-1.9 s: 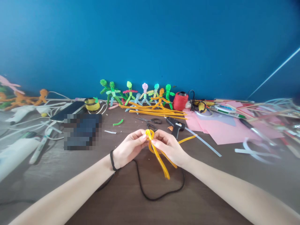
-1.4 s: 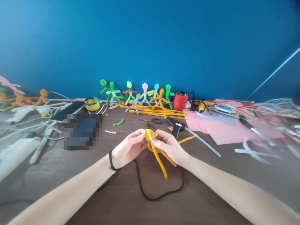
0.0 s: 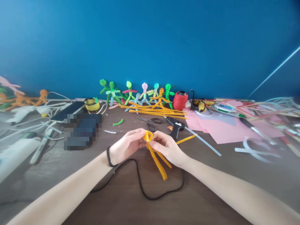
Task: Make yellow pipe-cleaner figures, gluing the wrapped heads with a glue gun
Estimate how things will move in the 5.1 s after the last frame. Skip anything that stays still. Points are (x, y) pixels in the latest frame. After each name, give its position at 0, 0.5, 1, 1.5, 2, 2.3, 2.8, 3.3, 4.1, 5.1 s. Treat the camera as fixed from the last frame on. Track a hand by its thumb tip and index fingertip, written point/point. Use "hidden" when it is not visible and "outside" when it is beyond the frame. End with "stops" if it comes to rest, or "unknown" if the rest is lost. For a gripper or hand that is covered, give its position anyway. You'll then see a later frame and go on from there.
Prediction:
yellow pipe-cleaner figure: (150, 146) (149, 147) (150, 148) (151, 147) (149, 138) (145, 133) (137, 140) (139, 140) (146, 132) (149, 135)
left hand: (146, 133)/(148, 138) (150, 140)/(149, 139) (151, 139)/(148, 140) (151, 142)/(149, 137) (152, 140)/(149, 129) (146, 133)/(145, 122) (145, 133)/(141, 128) (146, 132)/(141, 126) (148, 135)/(149, 141) (149, 139)/(146, 150)
right hand: (149, 142)/(151, 144) (149, 143)/(151, 145) (148, 144)/(152, 146) (149, 143)/(152, 144) (153, 140)/(151, 138) (154, 140)/(150, 133) (150, 144)/(153, 142) (156, 132)/(158, 133) (158, 136)/(147, 124) (159, 140)/(147, 129)

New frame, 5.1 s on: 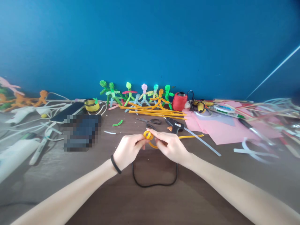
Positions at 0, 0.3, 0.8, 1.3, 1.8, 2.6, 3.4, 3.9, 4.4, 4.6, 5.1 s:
yellow pipe-cleaner figure: (148, 136) (148, 136) (149, 138) (149, 139) (145, 131) stops
left hand: (148, 140)/(146, 150) (148, 141)/(145, 151) (147, 142)/(146, 151) (146, 143)/(145, 151) (146, 135)/(147, 137) (144, 134)/(142, 141) (145, 133)/(144, 141) (146, 135)/(142, 141) (146, 138)/(141, 143) (146, 138)/(142, 142) (145, 136)/(142, 143)
right hand: (159, 140)/(146, 130) (158, 141)/(146, 131) (151, 142)/(147, 133) (153, 142)/(147, 134) (155, 137)/(152, 127) (153, 139)/(152, 141) (152, 139)/(150, 140) (152, 139)/(148, 139) (153, 138)/(151, 137) (154, 138)/(150, 136) (149, 142)/(149, 140)

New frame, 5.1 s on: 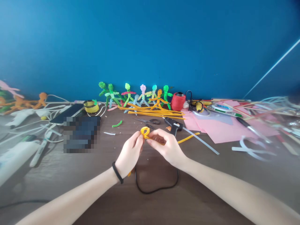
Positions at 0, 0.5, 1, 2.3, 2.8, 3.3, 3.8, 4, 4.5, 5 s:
yellow pipe-cleaner figure: (145, 133) (146, 134) (147, 135) (146, 142) (144, 141) (144, 140) (146, 142) (147, 144) (147, 144) (144, 140)
left hand: (143, 136)/(141, 144) (144, 137)/(143, 146) (146, 136)/(145, 146) (149, 140)/(147, 137) (148, 138)/(146, 134) (147, 138)/(149, 131) (149, 138)/(147, 135) (150, 139)/(149, 137) (150, 139)/(149, 137) (147, 137)/(146, 132)
right hand: (148, 142)/(148, 140) (149, 140)/(147, 140) (150, 138)/(151, 137) (150, 137)/(151, 139) (155, 131)/(156, 139) (150, 148)/(154, 156) (152, 137)/(153, 137) (151, 139)/(152, 139) (152, 139)/(154, 139) (159, 143)/(158, 145)

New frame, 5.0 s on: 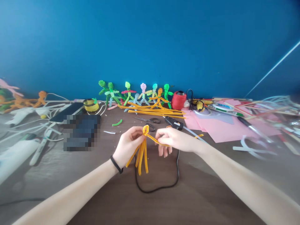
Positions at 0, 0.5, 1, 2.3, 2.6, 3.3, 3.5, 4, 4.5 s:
yellow pipe-cleaner figure: (144, 139) (139, 138) (136, 136) (139, 138) stops
black glue gun: (175, 124) (175, 124) (175, 124) (166, 121) (160, 127) stops
left hand: (147, 136)/(146, 131) (142, 134)/(140, 131) (139, 131)/(137, 128) (141, 134)/(139, 131) stops
right hand: (160, 142)/(159, 143) (180, 142)/(182, 148) (174, 136)/(183, 144) (170, 129)/(166, 129) (168, 138)/(161, 136) (160, 136)/(162, 138) stops

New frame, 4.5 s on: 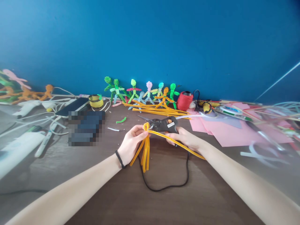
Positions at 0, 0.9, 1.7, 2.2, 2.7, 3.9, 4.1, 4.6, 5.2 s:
yellow pipe-cleaner figure: (146, 137) (146, 138) (146, 138) (148, 138) (152, 142) stops
black glue gun: (166, 126) (166, 126) (172, 119) (174, 123) stops
left hand: (149, 133)/(147, 129) (149, 132)/(146, 129) (148, 132)/(146, 129) (150, 133)/(147, 131) (155, 138)/(152, 134) (156, 137)/(154, 135) (156, 136)/(153, 133) (154, 136)/(150, 133) (155, 137)/(151, 136)
right hand: (166, 136)/(169, 137) (166, 135)/(171, 140) (170, 124)/(171, 129) (177, 119)/(182, 128) (159, 136)/(162, 138) (158, 137)/(157, 136) stops

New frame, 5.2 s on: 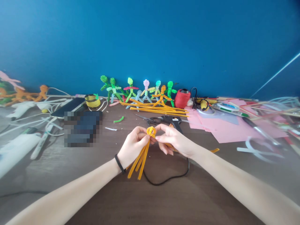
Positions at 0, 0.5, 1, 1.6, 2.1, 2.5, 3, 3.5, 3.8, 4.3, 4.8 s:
left hand: (152, 136)/(148, 135) (152, 136)/(149, 135) (153, 136)/(151, 137) (152, 135)/(153, 138) (148, 135)/(149, 135) (154, 138)/(152, 136) (156, 141)/(152, 138) (155, 141)/(153, 138) (155, 142)/(153, 138) (155, 140)/(154, 139) (152, 136)/(153, 134)
right hand: (155, 138)/(153, 136) (154, 138)/(153, 137) (154, 138)/(155, 137) (154, 138)/(158, 137) (154, 138)/(156, 138) (154, 140)/(156, 139) (154, 141)/(157, 141) (155, 140)/(155, 139) (155, 140)/(155, 138) (153, 141)/(155, 140) (153, 139)/(154, 137)

